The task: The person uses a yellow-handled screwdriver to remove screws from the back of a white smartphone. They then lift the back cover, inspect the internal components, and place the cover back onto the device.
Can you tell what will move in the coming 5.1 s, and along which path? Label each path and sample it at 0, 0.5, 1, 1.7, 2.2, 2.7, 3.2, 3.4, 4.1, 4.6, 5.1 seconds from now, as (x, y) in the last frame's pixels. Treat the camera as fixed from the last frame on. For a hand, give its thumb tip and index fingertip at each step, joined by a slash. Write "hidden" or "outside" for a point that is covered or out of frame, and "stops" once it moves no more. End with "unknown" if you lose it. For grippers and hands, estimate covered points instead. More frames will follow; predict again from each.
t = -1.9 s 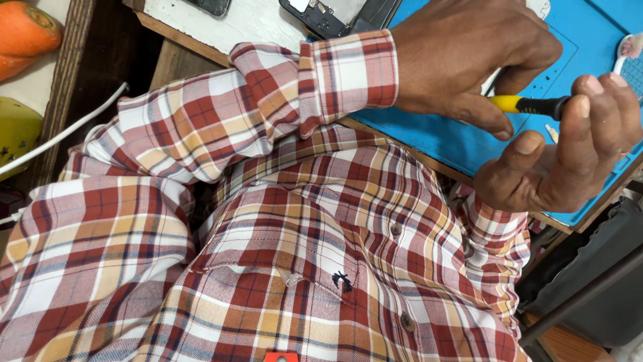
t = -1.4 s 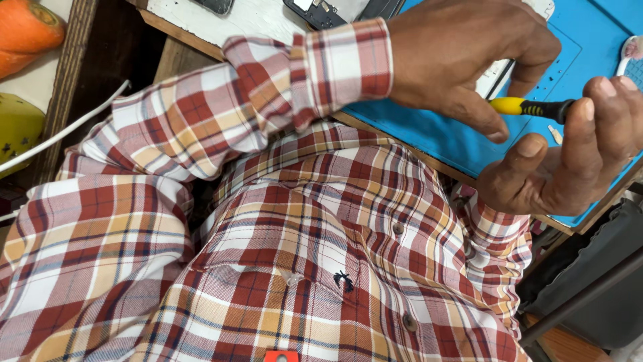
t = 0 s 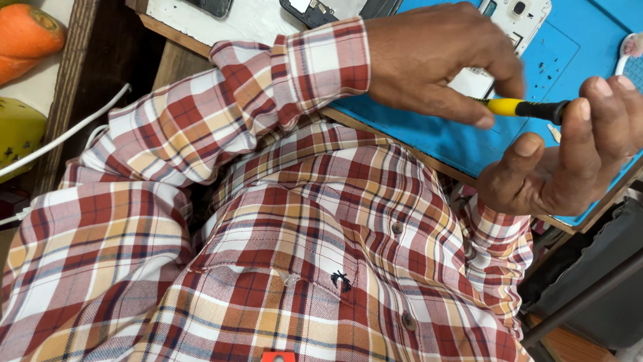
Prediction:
yellow and black screwdriver: (504, 107) (504, 106) (506, 106) (504, 104) (509, 104) (578, 103) (562, 105) (532, 110) (526, 108) (529, 109) (537, 104)
left hand: (477, 128)/(503, 102) (487, 129)/(491, 99) (492, 131)/(492, 94) (485, 125)/(501, 92) (500, 127)/(493, 74) (443, 96)/(435, 92) (435, 94)/(428, 87) (424, 107)/(424, 82) (426, 110)/(423, 88) (431, 110)/(424, 94) (428, 118)/(428, 91)
right hand: (537, 135)/(577, 107) (532, 130)/(570, 107) (533, 129)/(571, 105) (534, 127)/(574, 100) (530, 111)/(592, 102) (619, 115)/(624, 101) (605, 115)/(624, 104) (569, 120)/(627, 109) (561, 123)/(622, 113) (567, 122)/(624, 113) (579, 112)/(637, 99)

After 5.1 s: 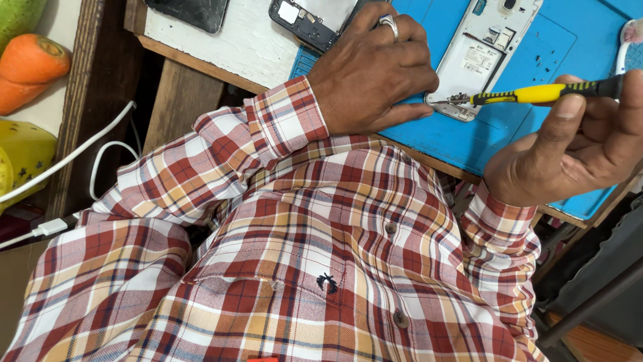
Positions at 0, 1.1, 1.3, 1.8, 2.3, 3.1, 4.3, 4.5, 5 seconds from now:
yellow and black screwdriver: (532, 95) (516, 96) (517, 97) (602, 121) (558, 115) hidden hidden (536, 94) (536, 94)
white smartphone: (483, 55) (483, 55) (483, 55) (483, 55) (483, 55) (479, 53) (478, 64) (463, 59) (451, 60)
left hand: (422, 117)/(421, 90) (425, 120)/(422, 104) (422, 124)/(418, 100) (403, 110)/(397, 84) (409, 112)/(416, 96) (419, 124)/(423, 97) (427, 50)/outside (432, 41)/outside (439, 143)/(471, 27)
right hand: (576, 100)/(636, 83) (546, 107)/(600, 88) (552, 101)/(605, 83) (607, 101)/(618, 89) (568, 97)/(592, 68) (477, 91)/(504, 66) (492, 93)/(502, 62) (470, 99)/(493, 89) (418, 135)/(444, 133)

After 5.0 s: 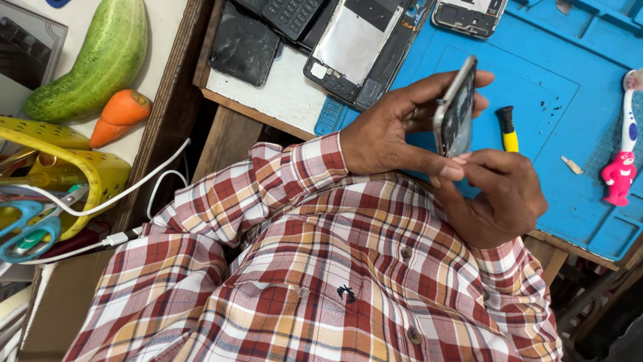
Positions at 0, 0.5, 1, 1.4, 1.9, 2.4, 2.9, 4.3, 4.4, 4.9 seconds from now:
white smartphone: (457, 109) (463, 153) (479, 157) (479, 147) (475, 166) (464, 141) (464, 137) (445, 150) stops
left hand: (453, 179)/(477, 81) (451, 166)/(487, 140) (455, 165)/(483, 142) (459, 164)/(485, 137) (466, 193)/(484, 143) (459, 146)/(470, 96) (462, 137)/(465, 69) (440, 108)/(451, 119) stops
right hand: (436, 171)/(460, 170) (483, 159)/(533, 136) (483, 156)/(520, 156) (478, 157)/(522, 142) (497, 171)/(524, 166) (510, 147)/(547, 112) (522, 134)/(519, 113) (479, 151)/(490, 140) (477, 158)/(489, 150) (474, 154)/(487, 151)

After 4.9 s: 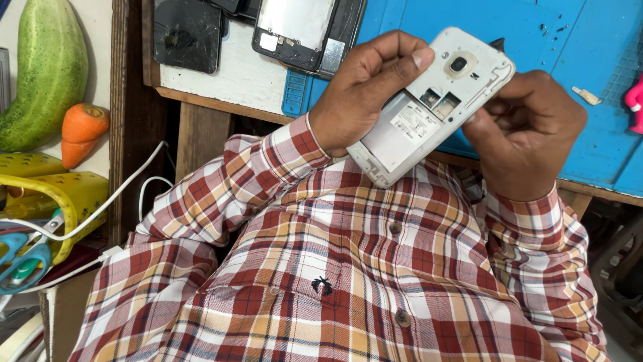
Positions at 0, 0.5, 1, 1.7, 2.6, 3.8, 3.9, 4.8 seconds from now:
white smartphone: (430, 107) (487, 78) (562, 83) (618, 95) (581, 120) (481, 98) (481, 88) (482, 86)
left hand: (420, 58)/(434, 68) (442, 85)/(469, 24) (416, 61)/(444, 6) (381, 17)/outside (504, 194)/(526, 123) (463, 173)/(476, 60) (461, 170)/(474, 48) (446, 129)/(459, 35)
right hand: (466, 102)/(482, 96) (533, 97)/(545, 78) (619, 70)/(610, 40) (639, 60)/(634, 29) (641, 66)/outside (530, 86)/(549, 89) (533, 84)/(548, 82) (541, 76)/(540, 48)

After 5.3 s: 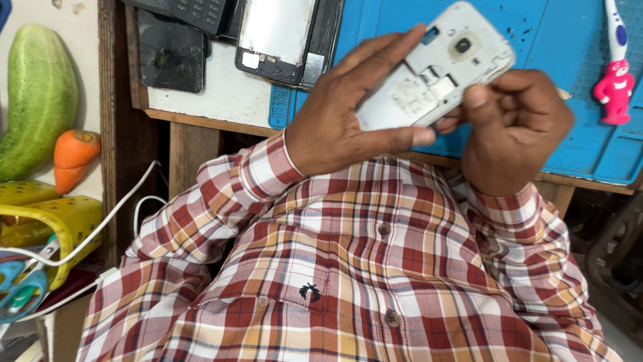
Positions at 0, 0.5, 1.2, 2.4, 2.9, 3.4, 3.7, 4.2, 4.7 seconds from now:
white smartphone: (432, 80) (445, 104) (434, 104) (422, 116) (456, 99) (469, 104) (463, 94) (469, 88) (481, 99)
left hand: (421, 139)/(415, 35) (398, 185)/(430, 69) (409, 133)/(419, 112) (406, 111)/(426, 122) (420, 122)/(437, 62) (419, 138)/(446, 114) (409, 104)/(433, 94) (417, 100)/(436, 94) (429, 137)/(454, 102)
right hand: (480, 89)/(478, 87) (502, 87)/(502, 93) (436, 121)/(479, 98) (426, 123)/(465, 93) (494, 90)/(515, 82) (506, 82)/(521, 87) (512, 88)/(551, 65) (538, 61)/(567, 40) (551, 66)/(572, 46)

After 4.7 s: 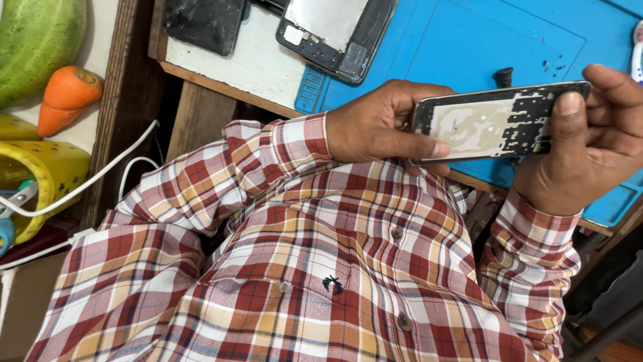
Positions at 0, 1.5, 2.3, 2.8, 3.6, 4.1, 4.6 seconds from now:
white smartphone: (497, 123) (509, 109) (497, 119) (461, 85) (460, 85) (472, 89) (473, 82)
left hand: (448, 149)/(476, 120) (422, 145)/(437, 123) (413, 139)/(445, 104) (423, 135)/(433, 66) (426, 126)/(432, 107) (434, 125)/(449, 115) (430, 127)/(451, 105)
right hand: (565, 105)/(585, 91) (590, 91)/(602, 78) (576, 106)/(586, 94) (500, 118)/(513, 70) (483, 106)/(492, 75) (483, 101)/(519, 62) (488, 102)/(555, 56)

